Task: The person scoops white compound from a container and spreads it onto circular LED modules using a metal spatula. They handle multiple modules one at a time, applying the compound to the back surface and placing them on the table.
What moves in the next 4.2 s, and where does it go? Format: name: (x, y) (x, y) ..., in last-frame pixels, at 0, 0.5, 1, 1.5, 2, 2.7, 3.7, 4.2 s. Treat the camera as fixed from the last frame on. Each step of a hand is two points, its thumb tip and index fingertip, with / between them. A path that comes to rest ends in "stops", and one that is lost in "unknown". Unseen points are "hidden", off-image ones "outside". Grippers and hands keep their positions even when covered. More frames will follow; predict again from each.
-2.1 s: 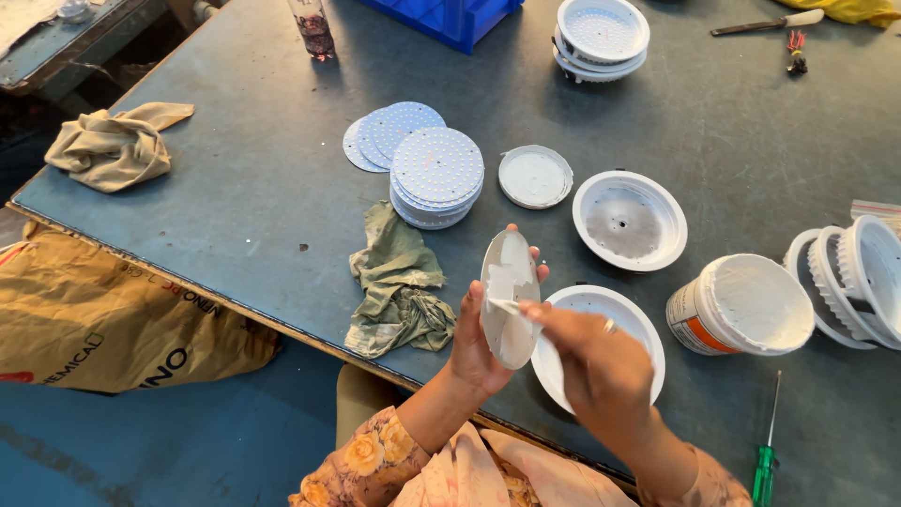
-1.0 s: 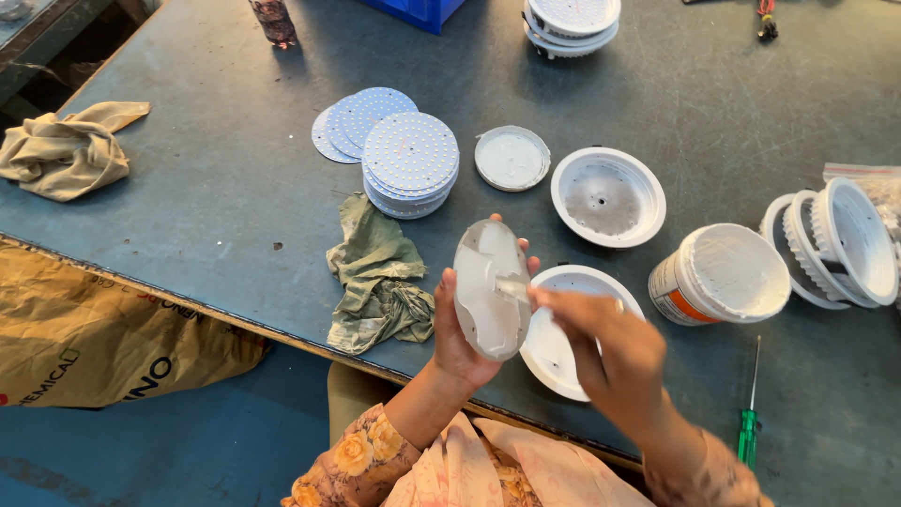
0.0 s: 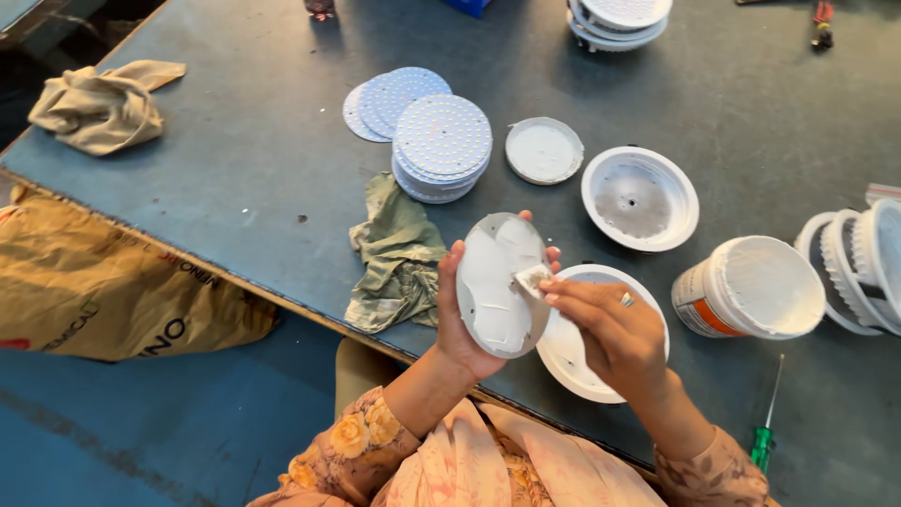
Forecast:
round LED module: (503, 284) (515, 280) (518, 283) (530, 274) (552, 286) (565, 297) (695, 340) (639, 338)
metal spatula: (532, 280) (536, 270) (555, 290) (554, 317) (565, 288) (559, 307) (739, 386) (695, 419)
left hand: (453, 243)/(525, 219) (460, 244)/(521, 218) (460, 247)/(527, 222) (478, 233)/(527, 212) (493, 242)/(551, 221) (499, 266)/(553, 227) (618, 396)/(637, 304) (548, 308)/(543, 288)
right hand: (569, 305)/(555, 294) (580, 294)/(563, 272) (593, 311)/(582, 293) (582, 346)/(572, 327) (608, 314)/(590, 292) (589, 335)/(583, 311) (771, 411)/(770, 399) (722, 423)/(712, 411)

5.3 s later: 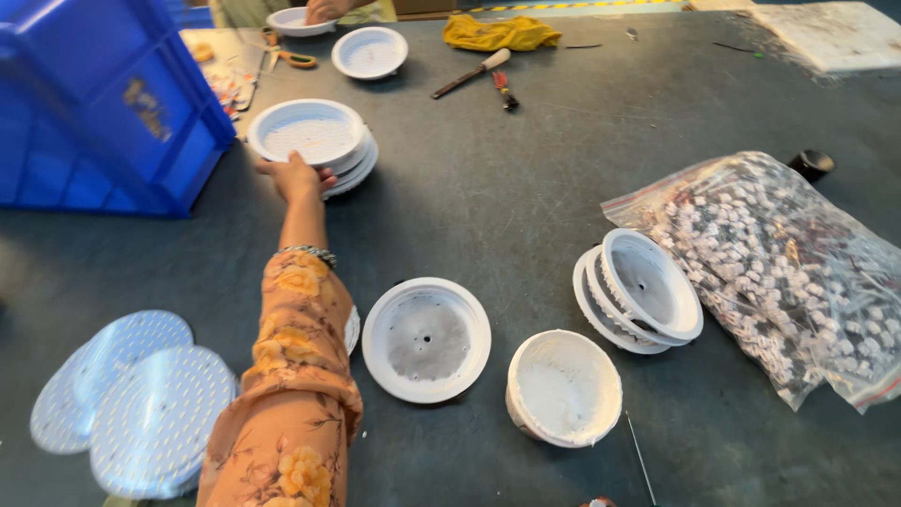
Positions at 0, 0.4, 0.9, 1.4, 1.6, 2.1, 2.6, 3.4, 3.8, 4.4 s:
metal spatula: outside outside outside (673, 446) (655, 425) (581, 431) hidden hidden hidden (620, 418)
white round lamp housing: (427, 339) (427, 339) (403, 467) (431, 493) stops
white compound tub with orange label: (563, 389) (563, 389) (563, 389) (563, 389) (566, 408) (578, 428) (582, 443) (596, 462) (593, 452) (561, 423)
left hand: (294, 154)/(276, 155) (349, 249)/(336, 244) (391, 403)/(410, 380) (486, 470)/(466, 371) (519, 446)/(504, 320) (541, 452)/(562, 362) (543, 467)/(571, 377) (551, 487)/(572, 396) (551, 475)/(564, 388) (527, 478)/(527, 361)
right hand: (577, 460)/(558, 452) outside/(557, 501) outside/(557, 504) (708, 458)/(695, 434) (676, 435)/(669, 409) (622, 462)/(595, 435) (574, 443)/(555, 402) (557, 445)/(549, 425) (555, 469)/(548, 465) (640, 430)/(632, 404)

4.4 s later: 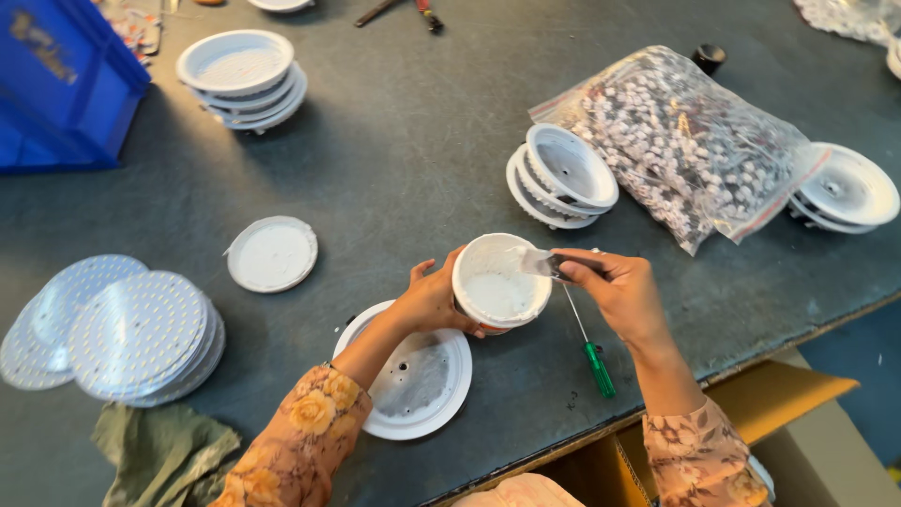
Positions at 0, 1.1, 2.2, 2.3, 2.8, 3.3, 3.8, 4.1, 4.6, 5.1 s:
metal spatula: (546, 263) (409, 364) (305, 506) (308, 501) (339, 467) (394, 362) (361, 355) (358, 385) (349, 365) (347, 374)
white round lamp housing: (403, 370) (389, 370) (377, 385) (377, 385) (377, 385) (377, 385) (380, 383) (376, 397) stops
green stained rag: (162, 453) (162, 453) (226, 471) (263, 496) (218, 465) (217, 452) (177, 488) stops
left hand: (482, 340)/(473, 249) (331, 376)/(326, 354) (228, 493)/(216, 495) (230, 476)/(241, 470) (243, 451)/(205, 449) (255, 413)/(238, 404) (335, 364)/(332, 353) (330, 375)/(332, 360) stops
right hand: (562, 268)/(555, 251) (429, 376)/(416, 371) (304, 499)/(303, 476) (310, 490)/(306, 474) (358, 450)/(300, 425) (418, 370)/(401, 355) (379, 353)/(361, 350) (398, 385)/(357, 383) (368, 360)/(352, 359) (370, 366)/(350, 367)

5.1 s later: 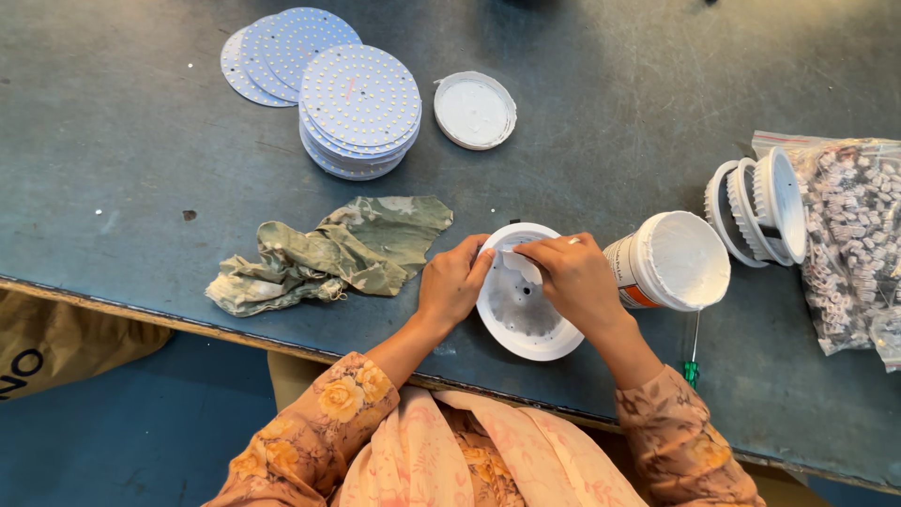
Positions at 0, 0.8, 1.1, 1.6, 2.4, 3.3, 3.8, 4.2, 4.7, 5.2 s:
metal spatula: (512, 256) (504, 310) (524, 316) (516, 326) (549, 269) (546, 287) (524, 258) (514, 319) (533, 288) (585, 294)
left hand: (491, 251)/(492, 240) (491, 249)/(489, 239) (492, 250)/(491, 239) (491, 251)/(491, 239) (492, 251)/(493, 240) (488, 251)/(489, 239) (490, 251)/(490, 240) (490, 252)/(491, 240) (492, 252)/(493, 240) (462, 311)/(448, 305)
right hand: (536, 263)/(521, 252) (533, 337)/(505, 324) (564, 324)/(534, 316) (554, 338)/(524, 322) (581, 288)/(561, 271) (582, 302)/(552, 286) (548, 268)/(532, 258) (545, 340)/(517, 322) (567, 299)/(543, 287) (597, 301)/(596, 284)

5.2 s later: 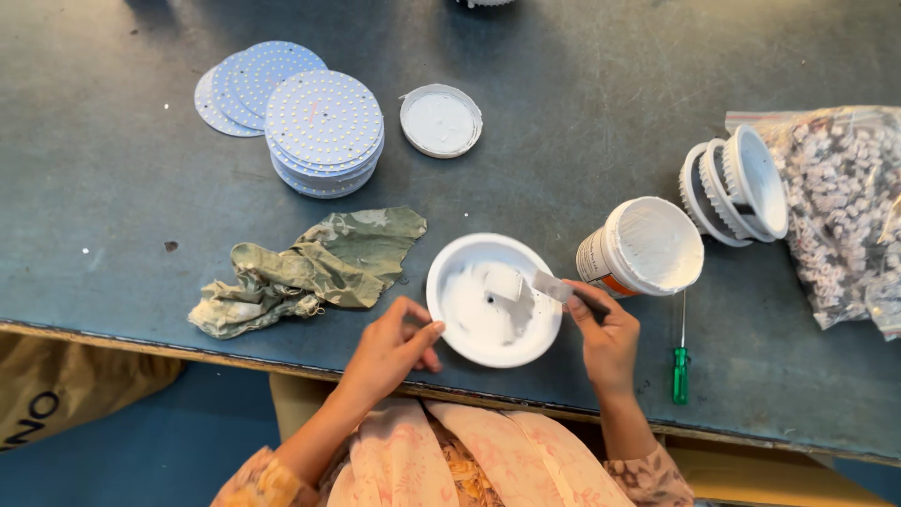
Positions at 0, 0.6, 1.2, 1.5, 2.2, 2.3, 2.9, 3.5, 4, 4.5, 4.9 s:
metal spatula: (555, 289) (515, 286) (507, 299) (502, 328) (498, 310) (491, 282) (495, 340) (504, 277) (498, 275) (496, 321) (487, 314)
white round lamp housing: (494, 300) (482, 309) (487, 311) (485, 309) (482, 304) (481, 306) (483, 312) (477, 308) stops
left hand: (434, 317)/(421, 312) (449, 271)/(451, 256) (443, 276)/(446, 258) (439, 274)/(442, 257) (435, 273)/(437, 258) (437, 274)/(438, 259) (435, 278)/(436, 262) (429, 279)/(430, 263) (433, 277)/(435, 263) stops
right hand: (567, 295)/(566, 278) (542, 308)/(532, 288) (537, 323)/(508, 306) (540, 345)/(510, 326) (539, 327)/(509, 306) (526, 299)/(500, 282) (536, 355)/(504, 336) (515, 304)/(508, 282) (523, 294)/(510, 277) (528, 350)/(499, 326) (514, 338)/(495, 316)

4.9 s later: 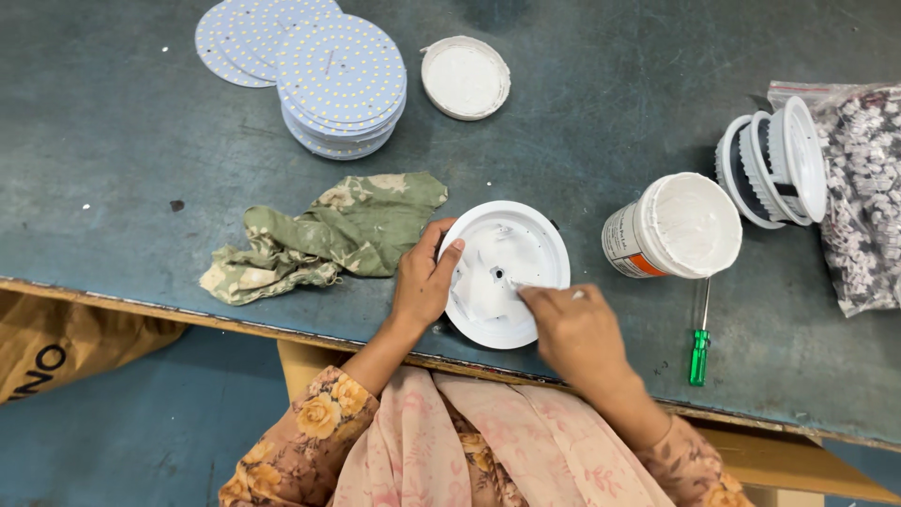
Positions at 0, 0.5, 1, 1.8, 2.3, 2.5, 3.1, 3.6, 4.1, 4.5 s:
metal spatula: (515, 287) (599, 272) (832, 322) (769, 234) (704, 205) (690, 196) hidden hidden (726, 211) (743, 221)
round LED module: (341, 69) (341, 69) (361, 82) (457, 140) (368, 221) (366, 207) (377, 199) (388, 186) (515, 186) (596, 216)
left hand: (459, 240)/(459, 225) (471, 238)/(462, 215) (405, 126)/(345, 11) (404, 142)/(439, 95) (374, 200)/(406, 204) (379, 208)/(403, 216) (403, 204)/(418, 211) (425, 196)/(431, 203) (485, 190)/(519, 169) (516, 200)/(590, 205)
right hand: (543, 313)/(524, 289) (627, 301)/(621, 279) (867, 344)/(850, 325) (788, 256)/(783, 232) (748, 232)/(714, 204) (720, 222)/(697, 201) (679, 246)/(676, 245) (682, 239)/(666, 230) (757, 235)/(742, 218) (780, 246)/(763, 241)

